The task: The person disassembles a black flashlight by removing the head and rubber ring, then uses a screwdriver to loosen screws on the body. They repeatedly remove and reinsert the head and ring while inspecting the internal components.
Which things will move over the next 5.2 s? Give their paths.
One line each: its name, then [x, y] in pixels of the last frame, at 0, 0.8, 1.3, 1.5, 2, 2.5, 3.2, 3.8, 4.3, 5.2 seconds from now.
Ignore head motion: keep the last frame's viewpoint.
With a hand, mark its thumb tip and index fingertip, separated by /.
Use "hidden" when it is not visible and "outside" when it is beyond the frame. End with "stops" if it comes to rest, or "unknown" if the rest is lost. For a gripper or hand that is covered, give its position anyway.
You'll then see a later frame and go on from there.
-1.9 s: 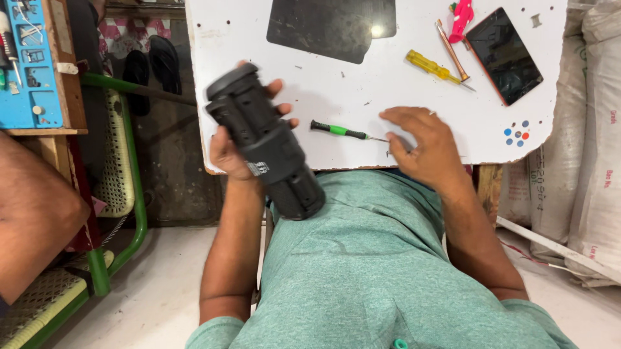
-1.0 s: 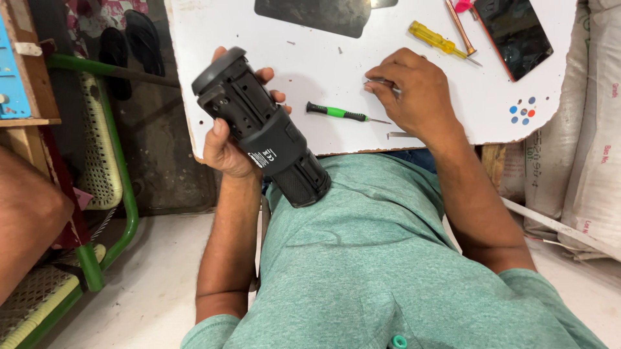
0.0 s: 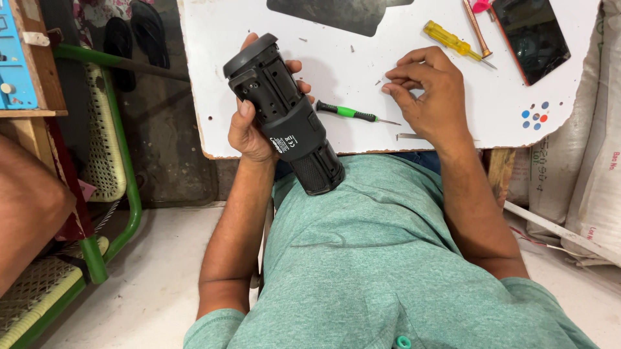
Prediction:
black cylindrical flashlight: [285, 115] [292, 118] [306, 115] [306, 114] [322, 113] [324, 108] [336, 111] [337, 122] [330, 132] [326, 123]
small screw: [351, 48] [351, 49] [370, 42] [375, 49] hidden hidden hidden hidden hidden hidden
left hand: [250, 105]/[252, 36] [260, 105]/[265, 30] [312, 108]/[274, 28] [308, 101]/[273, 24] [346, 98]/[280, 17] [356, 103]/[283, 23] [360, 117]/[301, 25] [353, 132]/[324, 33] [315, 134]/[322, 40] [293, 111]/[323, 33]
right hand: [384, 85]/[388, 71] [353, 51]/[355, 51] [372, 39]/[373, 38] [381, 43]/[380, 43] [341, 94]/[343, 88] [330, 75]/[321, 64] [375, 80]/[357, 12] [379, 115]/[362, 62] [355, 118]/[340, 68] [365, 88]/[360, 39]

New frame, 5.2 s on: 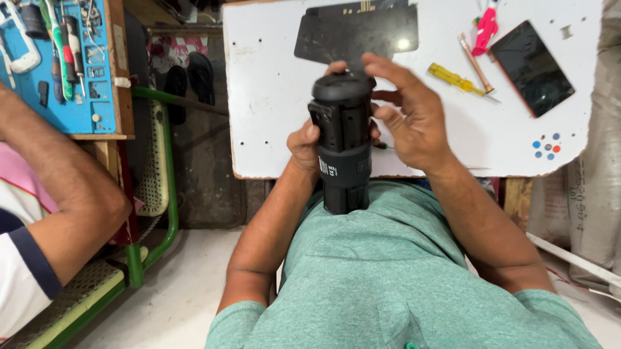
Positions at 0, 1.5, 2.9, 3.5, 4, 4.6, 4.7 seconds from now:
black cylindrical flashlight: [343, 143] [352, 130] stops
green and black screwdriver: [380, 145] [383, 85] [333, 90] [341, 85] [343, 85] [332, 87] [338, 83]
left hand: [314, 132]/[343, 69] [371, 124]/[325, 56] [358, 109]/[328, 58] [357, 104]/[329, 57] stops
right hand: [376, 112]/[372, 73] [370, 92]/[427, 70] [333, 98]/[351, 77] [335, 106]/[353, 81] [337, 103]/[358, 77] [335, 99]/[349, 77] [335, 90]/[351, 61]

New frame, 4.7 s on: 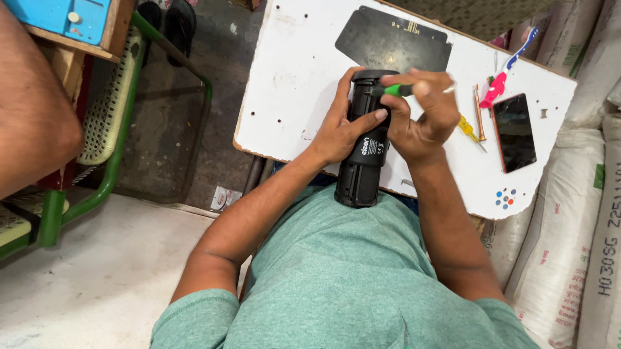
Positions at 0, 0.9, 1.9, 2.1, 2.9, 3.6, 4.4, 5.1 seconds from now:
green and black screwdriver: [398, 90] [404, 85] [408, 90] [406, 86] [410, 83] [404, 85] [402, 86] [458, 117]
left hand: [381, 113]/[366, 67] [381, 110]/[363, 64] [386, 113]/[364, 67] [385, 112]/[363, 65] [389, 109]/[363, 63] [385, 113]/[362, 67] [385, 116]/[362, 67] [375, 133]/[369, 67]
right hand: [378, 96]/[419, 76] [377, 100]/[423, 81] [391, 96]/[431, 81] [389, 100]/[430, 84] [392, 95]/[441, 81] [389, 98]/[427, 84] [382, 91]/[426, 80] [443, 124]/[498, 128]

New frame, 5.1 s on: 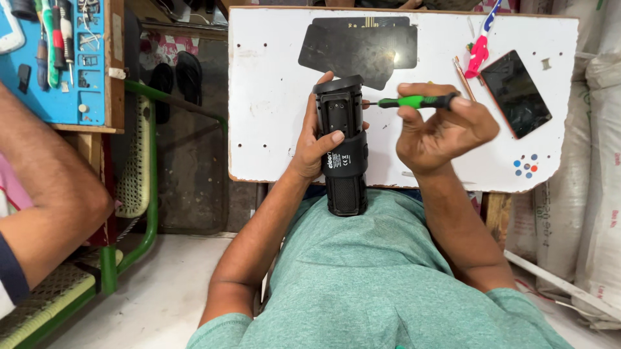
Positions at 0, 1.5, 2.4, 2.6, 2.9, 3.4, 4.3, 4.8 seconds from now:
black cylindrical flashlight: [343, 145] [351, 149] [341, 164] [342, 167] [344, 168] [338, 170] [337, 170] [347, 177]
green and black screwdriver: [411, 102] [402, 124] [365, 148] [369, 151] [374, 139] [377, 130] [381, 123] [401, 143]
left hand: [344, 136]/[331, 72] [347, 154]/[341, 75] [335, 168]/[332, 102] [339, 170]/[337, 105] [328, 160]/[337, 101] [313, 155]/[346, 128] [301, 157]/[344, 125] [323, 171]/[356, 123]
right hand: [401, 112]/[454, 103] [365, 155]/[378, 85] [334, 160]/[341, 114] [338, 160]/[345, 116] [335, 160]/[340, 108] [344, 141]/[339, 114] [347, 134]/[339, 112] [364, 148]/[361, 134]

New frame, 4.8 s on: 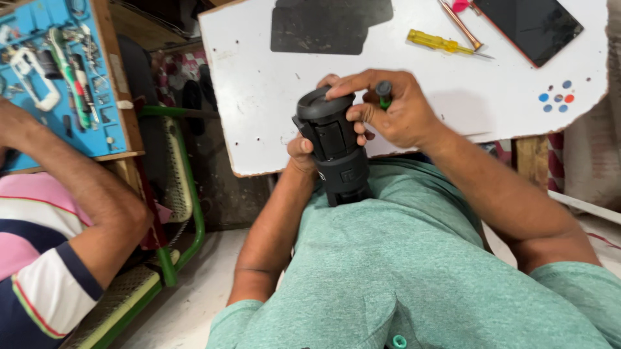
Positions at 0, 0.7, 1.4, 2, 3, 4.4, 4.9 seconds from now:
black cylindrical flashlight: [335, 147] [224, 146] [256, 140] [272, 132] [303, 123] [314, 117] [314, 116]
green and black screwdriver: [384, 96] [449, 134] [407, 158] [392, 86] [374, 90] [352, 71] [351, 40]
small screw: hidden [365, 85] [365, 85] [365, 85] hidden [318, 75] hidden
left hand: [307, 146]/[339, 85] [177, 163]/[177, 89] [225, 132]/[217, 86] [236, 121]/[232, 90] [305, 112]/[259, 76] [326, 120]/[275, 63] [322, 119]/[276, 61]
right hand: [346, 112]/[336, 97] [436, 133]/[428, 123] [397, 153]/[394, 147] [382, 85]/[379, 80] [376, 90]/[367, 82] [324, 79]/[320, 67] [351, 51]/[370, 8]

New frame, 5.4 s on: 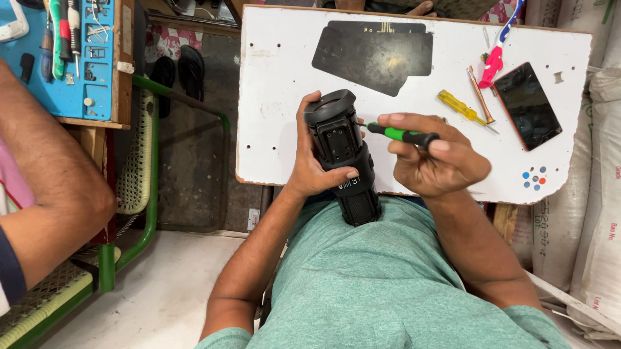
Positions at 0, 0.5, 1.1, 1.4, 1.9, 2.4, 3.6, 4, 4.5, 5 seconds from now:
black cylindrical flashlight: [343, 157] [346, 154] [346, 152] [345, 149] [345, 147] [345, 147] [348, 147] [347, 149] [340, 152] [363, 159]
green and black screwdriver: [395, 133] [372, 122] [366, 114] [368, 101] [368, 98] [368, 98] [384, 96] [373, 100] [429, 108] [451, 103]
left hand: [358, 171]/[317, 91] [356, 157]/[318, 88] [355, 153]/[321, 88] [352, 146]/[321, 84] [352, 143]/[321, 83] [353, 142]/[323, 80] [355, 144]/[322, 82] [354, 147]/[321, 83] [341, 157]/[321, 80] [341, 141]/[369, 77]
right hand: [408, 144]/[437, 121] [353, 133]/[382, 130] [353, 122]/[379, 114] [353, 111]/[384, 95] [354, 104]/[382, 95] [355, 103]/[384, 92] [362, 107]/[401, 95] [364, 108]/[395, 96] [415, 118]/[478, 103] [434, 107]/[442, 71]

